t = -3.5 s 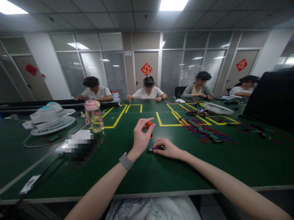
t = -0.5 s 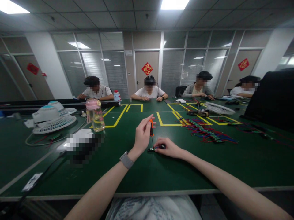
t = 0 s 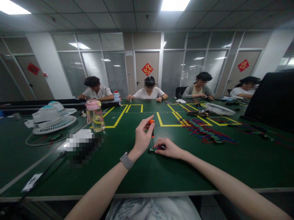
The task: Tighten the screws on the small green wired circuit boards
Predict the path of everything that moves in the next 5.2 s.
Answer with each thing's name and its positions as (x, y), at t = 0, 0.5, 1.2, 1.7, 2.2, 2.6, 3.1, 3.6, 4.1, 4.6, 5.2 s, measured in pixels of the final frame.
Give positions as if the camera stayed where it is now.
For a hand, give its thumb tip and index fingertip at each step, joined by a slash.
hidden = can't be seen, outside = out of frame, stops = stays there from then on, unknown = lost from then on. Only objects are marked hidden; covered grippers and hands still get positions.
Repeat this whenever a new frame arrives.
left hand: (153, 124)/(155, 117) (153, 123)/(155, 118) (153, 123)/(155, 118) (154, 124)/(154, 118) (150, 122)/(152, 117) (151, 122)/(153, 117) (147, 121)/(150, 115) (149, 122)/(152, 116) (149, 121)/(151, 115) (149, 121)/(149, 114) (152, 123)/(151, 117)

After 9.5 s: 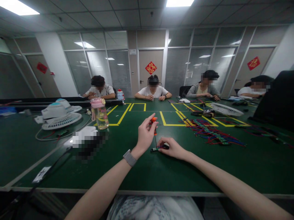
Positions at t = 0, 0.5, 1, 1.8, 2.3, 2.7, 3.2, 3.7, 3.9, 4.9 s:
orange and black screwdriver: (155, 130) (151, 130) (155, 130) (152, 131) (151, 138) (151, 142) (151, 143) (151, 143) (151, 143) (148, 141)
small green wired circuit board: (155, 150) (154, 149) (154, 149) (153, 150) (155, 147) (158, 145) (159, 145) (159, 145) (159, 145) (157, 145)
right hand: (160, 150)/(158, 148) (158, 150)/(158, 151) (158, 150)/(158, 151) (157, 151)/(157, 153) (159, 148)/(157, 148) (161, 145)/(160, 147) (162, 146)/(161, 148) (162, 146)/(161, 149) (162, 147)/(161, 149) (164, 134)/(164, 136)

